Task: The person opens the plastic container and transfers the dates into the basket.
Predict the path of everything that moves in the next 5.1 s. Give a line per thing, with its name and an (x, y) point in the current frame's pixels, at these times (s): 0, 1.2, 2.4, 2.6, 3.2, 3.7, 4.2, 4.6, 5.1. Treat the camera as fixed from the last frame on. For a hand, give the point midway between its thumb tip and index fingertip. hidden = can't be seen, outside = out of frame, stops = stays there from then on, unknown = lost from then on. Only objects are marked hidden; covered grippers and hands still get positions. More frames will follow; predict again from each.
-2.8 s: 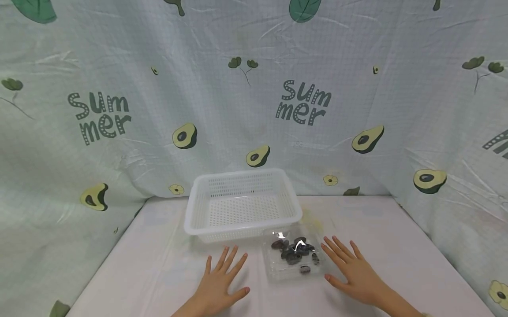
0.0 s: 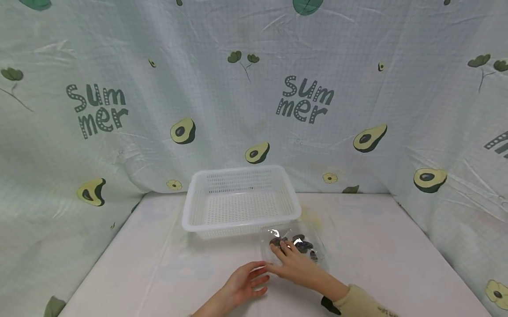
left hand: (261, 263) (265, 265) (261, 257) (261, 257) (263, 256) (264, 258) (261, 256) (262, 257) (283, 258)
right hand: (269, 267) (270, 268) (317, 259) (320, 255) (326, 227) (331, 223) (318, 236) (310, 244) (308, 248)

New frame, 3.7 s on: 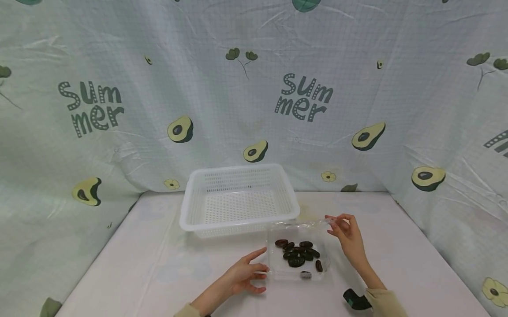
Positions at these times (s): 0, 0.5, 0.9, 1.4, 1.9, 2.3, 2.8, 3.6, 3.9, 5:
slim dark date: (289, 255) (289, 255) (289, 255) (289, 255) hidden hidden hidden hidden (294, 249) (248, 242)
left hand: (263, 257) (260, 256) (261, 257) (282, 258) (293, 255) (289, 253) (289, 249) (289, 250) (286, 255) (239, 241)
right hand: (330, 222) (317, 235) (309, 244) (306, 247) stops

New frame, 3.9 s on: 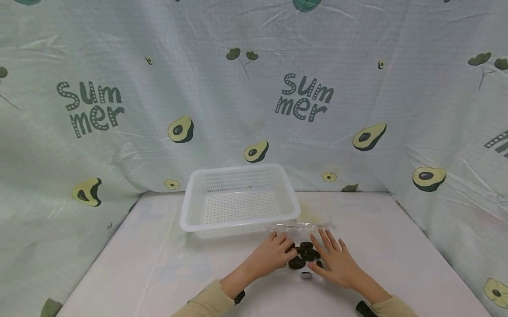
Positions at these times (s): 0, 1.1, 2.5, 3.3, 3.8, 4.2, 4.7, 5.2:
slim dark date: (295, 250) (249, 243) (239, 190) (238, 179) (239, 177) (227, 204) stops
left hand: (286, 256) (240, 242) (229, 190) (231, 177) (232, 174) (231, 174) (232, 179) (248, 200)

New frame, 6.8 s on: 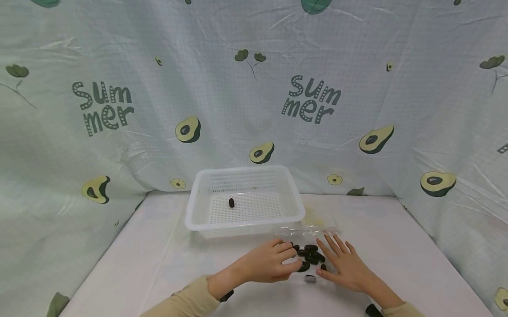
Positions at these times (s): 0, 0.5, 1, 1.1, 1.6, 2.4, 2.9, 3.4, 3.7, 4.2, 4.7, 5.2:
plump dark date: (303, 267) (303, 267) (303, 267) (303, 267) (303, 267) (303, 265) (303, 266) (302, 266) (302, 265) (304, 265) (299, 265) (292, 265)
left hand: (293, 267) (304, 267) (304, 264) (302, 265) (298, 267) (300, 264) (302, 262) (300, 262) (299, 262) (302, 261) (295, 262) (286, 264)

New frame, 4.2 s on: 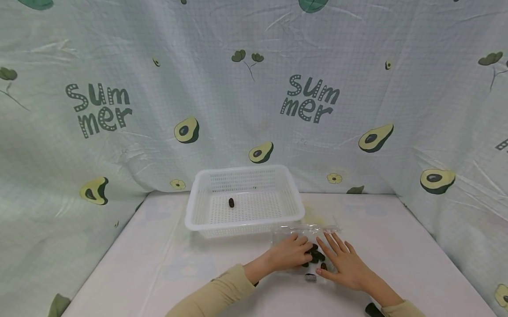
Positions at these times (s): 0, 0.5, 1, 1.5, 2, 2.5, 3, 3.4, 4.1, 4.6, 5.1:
plump dark date: (304, 264) (299, 265) (291, 265) (271, 264) (253, 245) (240, 212) (241, 190) (242, 180) (239, 177) (238, 203) (238, 203)
left hand: (302, 261) (295, 262) (286, 264) (266, 265) (249, 246) (235, 215) (236, 191) (237, 180) (235, 177) (234, 178) (245, 186)

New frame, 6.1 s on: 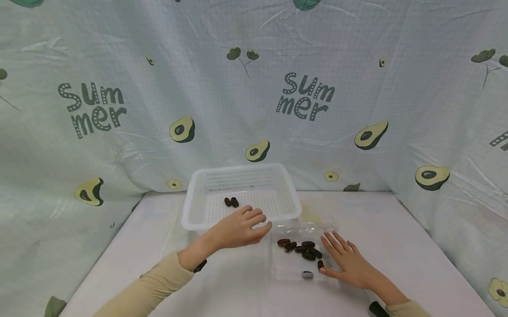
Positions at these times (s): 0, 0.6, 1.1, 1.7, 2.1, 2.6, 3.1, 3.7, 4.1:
small dark date: (307, 275) (307, 275) (307, 275) (308, 275) (308, 271) (303, 265) (295, 262) (266, 258) (241, 224)
left hand: (264, 230) (285, 262) (300, 265) (306, 273) (305, 271) (299, 262) (289, 259) (259, 256) (235, 224)
right hand: (317, 252) (319, 254) (323, 273) (321, 282) (321, 279) (321, 279) (320, 277) stops

